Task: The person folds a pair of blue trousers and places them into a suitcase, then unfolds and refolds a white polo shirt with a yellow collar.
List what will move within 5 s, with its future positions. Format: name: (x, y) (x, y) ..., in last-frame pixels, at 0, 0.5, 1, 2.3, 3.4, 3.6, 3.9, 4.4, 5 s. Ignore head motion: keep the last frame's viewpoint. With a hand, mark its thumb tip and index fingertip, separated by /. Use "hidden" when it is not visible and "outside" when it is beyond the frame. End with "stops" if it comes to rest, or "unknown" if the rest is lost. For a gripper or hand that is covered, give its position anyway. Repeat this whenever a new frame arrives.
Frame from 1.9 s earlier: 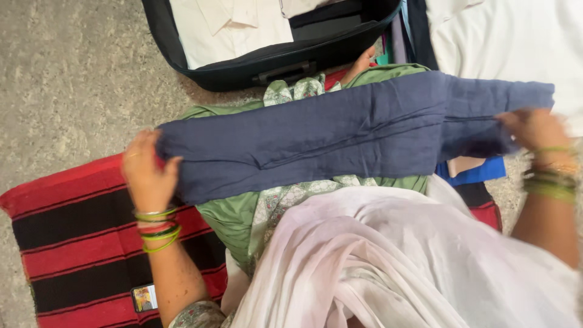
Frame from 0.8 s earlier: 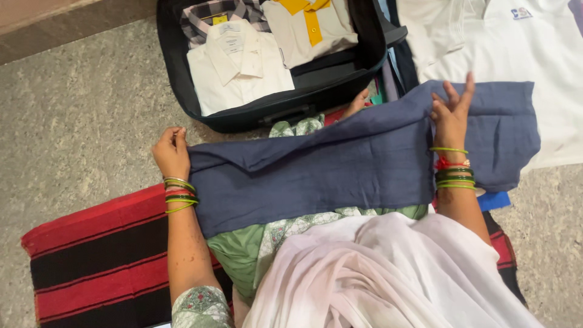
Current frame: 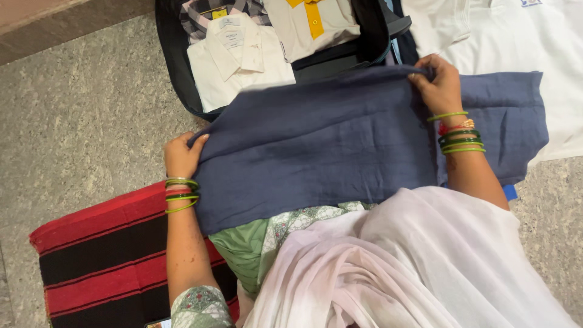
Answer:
blue trousers: (355, 141) (355, 148) (357, 146) (363, 147) (524, 46) outside (547, 38) (553, 31) (562, 43)
left hand: (205, 138)/(198, 139) (170, 190)/(168, 186) (181, 216)/(187, 206) (186, 215)/(149, 215) unknown
right hand: (410, 80)/(414, 74) (469, 132)/(478, 125) (466, 169)/(444, 170) (475, 154)/(461, 148) outside outside (554, 169)/(559, 163) (564, 187)/(560, 171) outside

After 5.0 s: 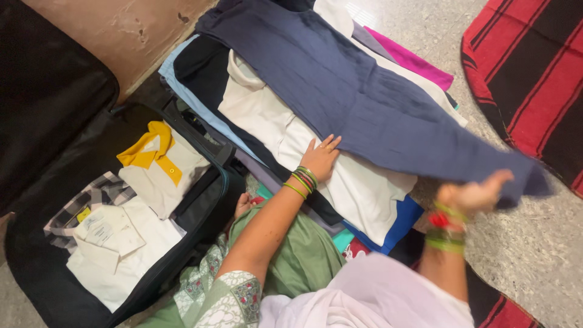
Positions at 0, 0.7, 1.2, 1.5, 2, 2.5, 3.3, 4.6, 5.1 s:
blue trousers: (360, 100) (330, 75) (329, 82) (337, 83) (337, 78) (333, 79) (324, 108) stops
left hand: (328, 166)/(336, 154) (368, 181)/(375, 146) (377, 217)/(393, 182) (381, 221)/(400, 182) (362, 220)/(389, 200) (364, 219)/(381, 200) (241, 237)/(235, 224) (236, 248)/(232, 245) (238, 262)/(231, 247)
right hand: (506, 172)/(482, 154) (421, 110)/(427, 102) (414, 91)/(425, 80) (443, 96)/(454, 83) (337, 122)/(344, 97) (329, 137)/(327, 113) (324, 173)/(337, 145) (336, 192)/(328, 167) (265, 197)/(263, 180)

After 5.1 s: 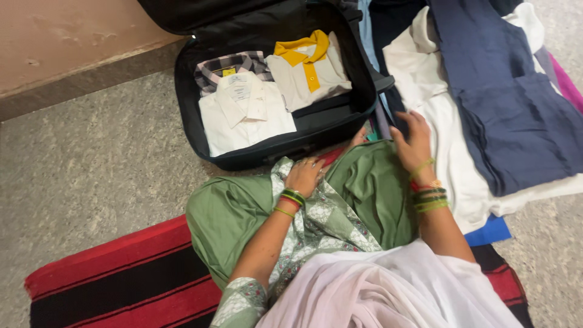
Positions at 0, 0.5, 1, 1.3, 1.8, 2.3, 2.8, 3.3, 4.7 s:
white polo shirt with yellow collar: (309, 71) (309, 71) (309, 71) (309, 71) (304, 68) (343, 116) (352, 159) (337, 157) (322, 144)
left hand: (322, 174)/(323, 160) (322, 171)/(320, 161) (312, 107)/(308, 97) (310, 111)/(312, 79) (317, 95)/(311, 80) (340, 139)/(346, 111) (321, 198)/(349, 189) (301, 184)/(316, 177) (287, 162)/(279, 144)
right hand: (391, 131)/(399, 117) (324, 120)/(331, 126) (335, 101)/(338, 118) (331, 104)/(335, 117) (326, 104)/(333, 115) (323, 118)/(328, 118) (330, 132)/(333, 124) (341, 151)/(347, 135) (323, 144)/(337, 109)

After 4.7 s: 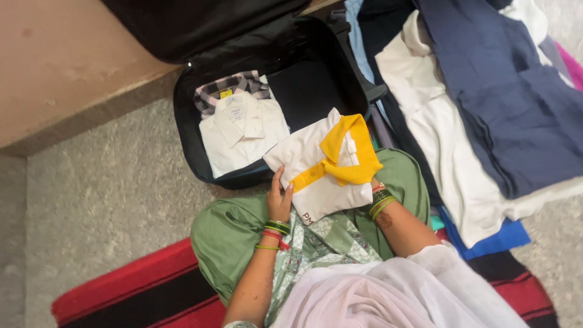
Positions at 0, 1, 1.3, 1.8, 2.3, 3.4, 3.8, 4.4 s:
white polo shirt with yellow collar: (323, 167) (318, 169) (339, 168) (318, 166) (314, 176) (304, 163) (307, 166) (311, 169)
left hand: (290, 185)/(281, 167) (290, 187)/(277, 170) (319, 192)/(312, 172) (373, 205)/(336, 163) (335, 191)/(332, 181) (224, 188)/(225, 180) (234, 191)/(233, 178) (253, 218)/(239, 198)
right hand: (325, 166)/(337, 131) (322, 159)/(324, 139) (341, 160)/(344, 140) (329, 160)/(331, 140) (337, 158)/(319, 151) (396, 118)/(372, 113) (393, 124)/(381, 117) (401, 161)/(389, 131)

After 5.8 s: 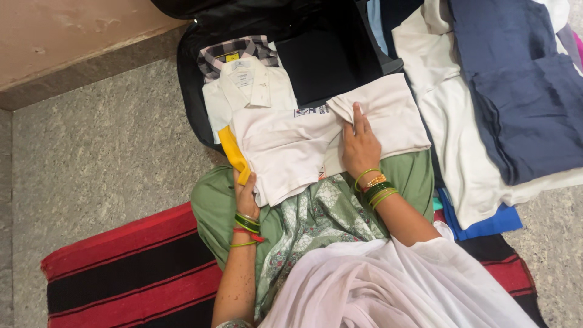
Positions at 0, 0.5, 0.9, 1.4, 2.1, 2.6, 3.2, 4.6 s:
white polo shirt with yellow collar: (323, 141) (313, 143) (320, 143) (311, 150) (319, 148) (305, 150) (311, 149) (309, 147)
left hand: (256, 173)/(243, 158) (245, 177)/(232, 161) (201, 191)/(181, 170) (201, 189)/(186, 174) (201, 189)/(187, 177) (228, 188)/(217, 174) (230, 182)/(224, 163) (219, 185)/(218, 183)
right hand: (348, 136)/(346, 119) (404, 113)/(398, 74) (460, 101)/(458, 56) (439, 118)/(457, 99) (456, 135)/(474, 121) (398, 117)/(400, 106) (382, 121)/(382, 114) (387, 121)/(386, 113)

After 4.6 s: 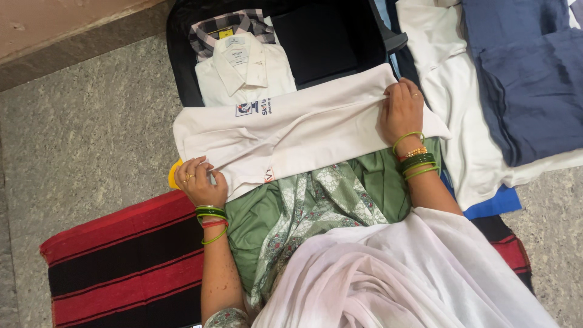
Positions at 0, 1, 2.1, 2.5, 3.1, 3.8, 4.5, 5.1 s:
white polo shirt with yellow collar: (305, 130) (307, 152) (309, 158) stops
left hand: (211, 172)/(210, 170) (211, 215)/(215, 211) (234, 133)/(214, 114) (237, 131)/(221, 116) (238, 130)/(209, 112) (241, 128)/(221, 114) (245, 131)/(224, 114) (249, 132)/(235, 122)
right hand: (387, 102)/(386, 93) (423, 175)/(439, 175) (376, 89)/(388, 61) (377, 89)/(384, 61) (368, 89)/(377, 53) (362, 88)/(377, 52) (363, 92)/(374, 63) (367, 93)/(374, 65)

